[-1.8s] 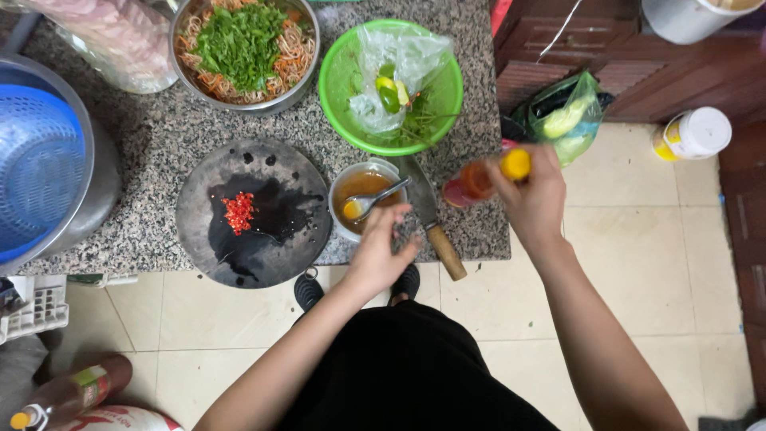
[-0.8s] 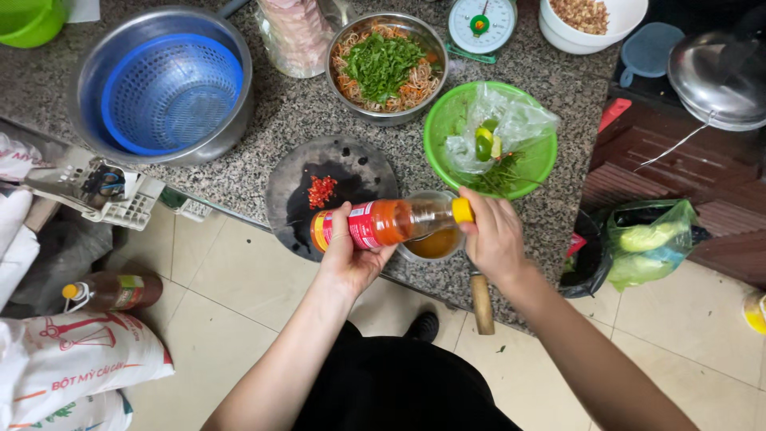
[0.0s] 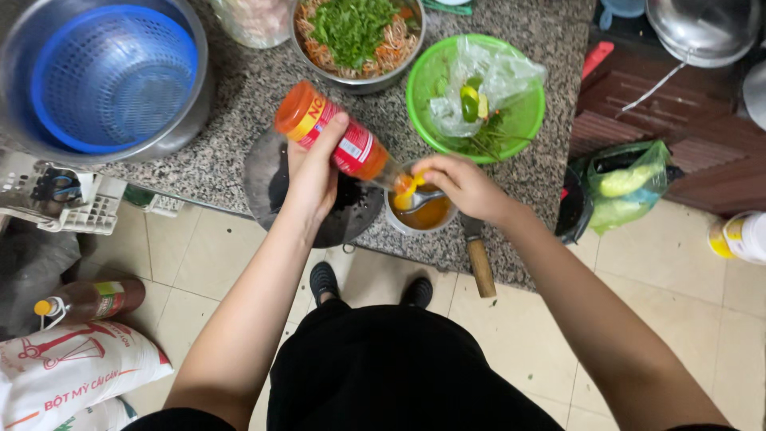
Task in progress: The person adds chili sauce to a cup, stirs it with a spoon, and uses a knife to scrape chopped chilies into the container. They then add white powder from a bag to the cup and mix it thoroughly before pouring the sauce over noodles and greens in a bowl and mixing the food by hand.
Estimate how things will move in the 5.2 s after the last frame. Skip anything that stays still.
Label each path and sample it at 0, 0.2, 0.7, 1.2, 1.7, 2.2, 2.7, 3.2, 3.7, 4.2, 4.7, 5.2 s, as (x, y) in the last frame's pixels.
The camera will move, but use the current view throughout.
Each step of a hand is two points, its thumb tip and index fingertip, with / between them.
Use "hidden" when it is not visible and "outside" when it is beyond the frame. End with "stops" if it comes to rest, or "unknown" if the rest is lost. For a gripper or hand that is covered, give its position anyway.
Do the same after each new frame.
chili sauce bottle with yellow cap: (343, 141) (346, 135) (355, 140) (359, 143) (366, 138) (384, 137) (393, 134) (396, 134) (396, 132) (408, 131) (405, 118) (407, 118)
metal spoon: (421, 200) (421, 200) (439, 192) (456, 196) (431, 205) (444, 196) (454, 181) (452, 185) (456, 184) (459, 177) stops
left hand: (338, 119)/(326, 110) (340, 112)/(330, 106) (357, 128)/(341, 112) (380, 143)/(365, 121) (402, 154)/(386, 132) (424, 169)/(404, 146) (431, 161)/(411, 132) (438, 156)/(419, 125) (432, 146)/(409, 122) (443, 146)/(413, 114) (444, 134)/(419, 108) (444, 134)/(416, 105)
right hand: (424, 180)/(414, 179) (446, 171)/(444, 154) (453, 195)/(453, 193) (471, 211)/(465, 200) (462, 211)/(452, 205) (458, 217)/(452, 205) (461, 209)/(456, 195) (461, 211)/(455, 199) (463, 206)/(457, 194) (466, 200)/(461, 188) stops

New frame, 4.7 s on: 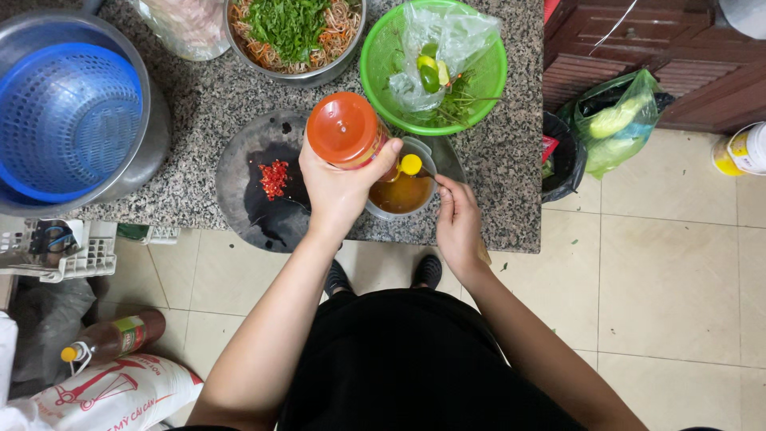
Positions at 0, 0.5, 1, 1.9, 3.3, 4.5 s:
chili sauce bottle with yellow cap: (349, 135) (352, 134) (342, 135) (396, 196) (531, 156) (531, 156)
metal spoon: (426, 172) (430, 171) (429, 171) hidden (422, 209) (435, 212)
left hand: (396, 144)/(363, 120) (397, 142)/(361, 115) (385, 140)/(351, 116) (339, 175)/(373, 178) (401, 229)/(400, 230) (409, 230)/(401, 229)
right hand: (444, 189)/(437, 178) (448, 188)/(441, 175) (448, 187)/(441, 175) (443, 219)/(475, 143) (450, 220)/(468, 219) (459, 194)/(450, 195)

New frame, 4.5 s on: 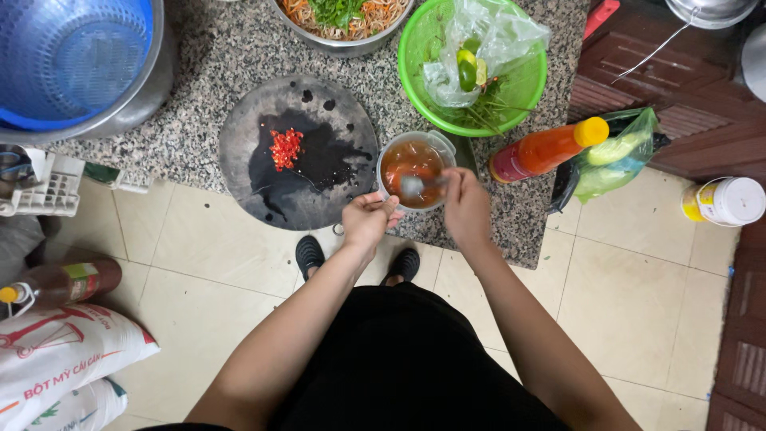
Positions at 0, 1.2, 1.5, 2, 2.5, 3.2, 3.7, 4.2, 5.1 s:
metal spoon: (426, 184) (436, 166) (426, 170) (424, 169) (421, 169) (432, 160) (433, 160) (425, 164) (435, 164)
right hand: (456, 171)/(445, 171) (467, 162)/(459, 158) (461, 169)/(448, 168) (461, 165)/(449, 163) (455, 163)/(442, 161) (465, 160)/(455, 155) (465, 161)/(456, 156) (461, 162)/(448, 158) (463, 165)/(452, 161)

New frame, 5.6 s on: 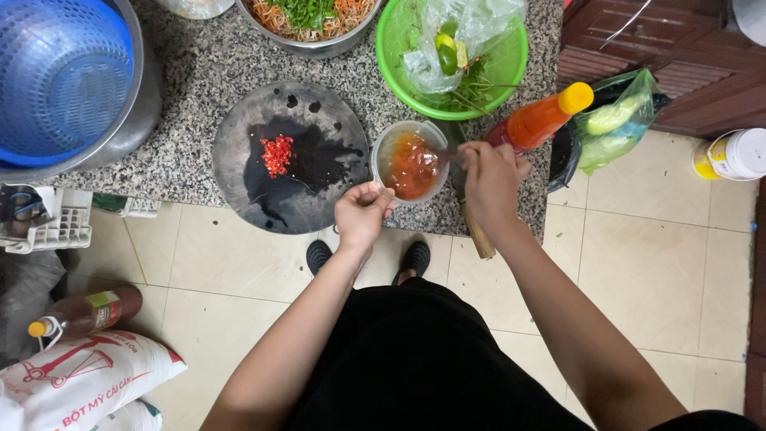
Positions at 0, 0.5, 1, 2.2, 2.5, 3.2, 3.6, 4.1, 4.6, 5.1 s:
metal spoon: (443, 154) (430, 165) (429, 162) (419, 170) (419, 176) (428, 171) (418, 181) (420, 164) (423, 165) (427, 175)
left hand: (390, 190)/(385, 186) (390, 193)/(383, 191) (390, 198)/(373, 192) (392, 208)/(371, 163) (391, 208)/(367, 165) (396, 218)/(365, 169) stops
right hand: (466, 152)/(459, 149) (464, 162)/(454, 158) (460, 157)/(450, 158) (451, 161)/(441, 159) (447, 164)/(437, 162) (457, 159)/(449, 161) (442, 169)/(432, 168) (454, 156)/(443, 155) (455, 155)/(445, 155) (455, 163)/(442, 167)

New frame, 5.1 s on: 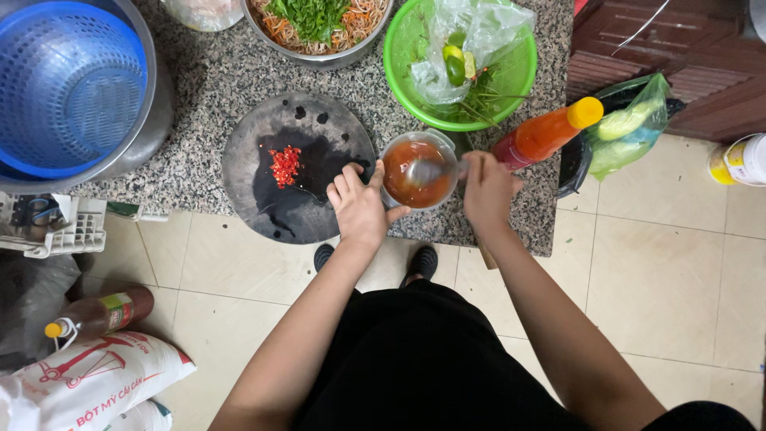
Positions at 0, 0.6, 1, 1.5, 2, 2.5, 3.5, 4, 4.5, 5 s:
metal spoon: (439, 170) (436, 160) (407, 171) stops
knife with wooden handle: (464, 146) (464, 146) (464, 146) (462, 193) (391, 244) (272, 198) (229, 205) (219, 216) (291, 220) (381, 188)
pile of chopped red chilies: (285, 165) (285, 165) (285, 165) (285, 165) (285, 165) (285, 165) (285, 165) (209, 158) (306, 157) (373, 161)
left hand: (406, 213)/(378, 162) (406, 213)/(377, 162) (404, 207)/(362, 163) (352, 225)/(311, 193) (251, 183)/(224, 152) (231, 167)/(221, 133) (250, 193)/(225, 147) (247, 194)/(222, 149) (247, 186)/(240, 149) (353, 225)/(345, 171)
right hand: (468, 159)/(454, 163) (469, 156)/(460, 153) (447, 206)/(480, 181) (474, 244)/(491, 210) (412, 290)/(416, 281) (305, 241)/(326, 209) (269, 253)/(287, 222) (251, 254)/(273, 227) (323, 255)/(342, 224) (416, 237)/(415, 199)

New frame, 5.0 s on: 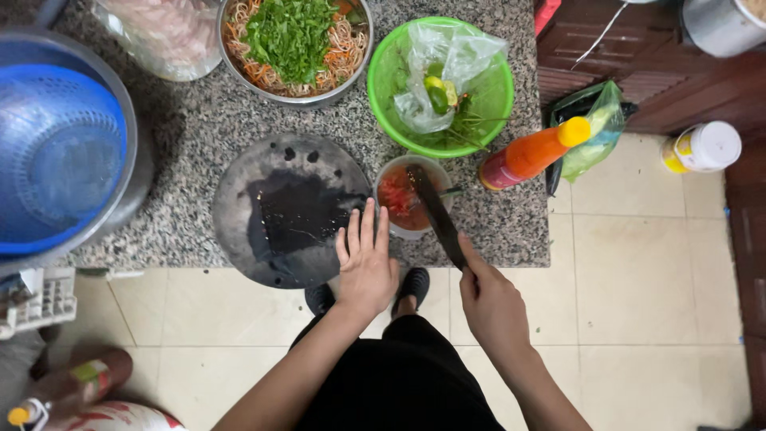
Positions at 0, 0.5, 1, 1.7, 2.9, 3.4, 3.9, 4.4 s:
knife with wooden handle: (444, 227) (487, 249) (509, 237) (475, 231) (380, 207) (397, 232) (399, 238) (389, 247)
left hand: (392, 261)/(380, 206) (421, 232)/(457, 194) (407, 235)/(411, 182) (411, 257)/(413, 203) (341, 261)/(306, 234) (332, 262)/(333, 220) (314, 264)/(313, 216) (321, 264)/(296, 235)
right hand: (466, 270)/(462, 231) (497, 271)/(493, 234) (531, 282)/(523, 243) (511, 277)/(500, 247) (417, 223)/(398, 205) (430, 254)/(408, 239) (443, 267)/(430, 247) (411, 257)/(400, 255)

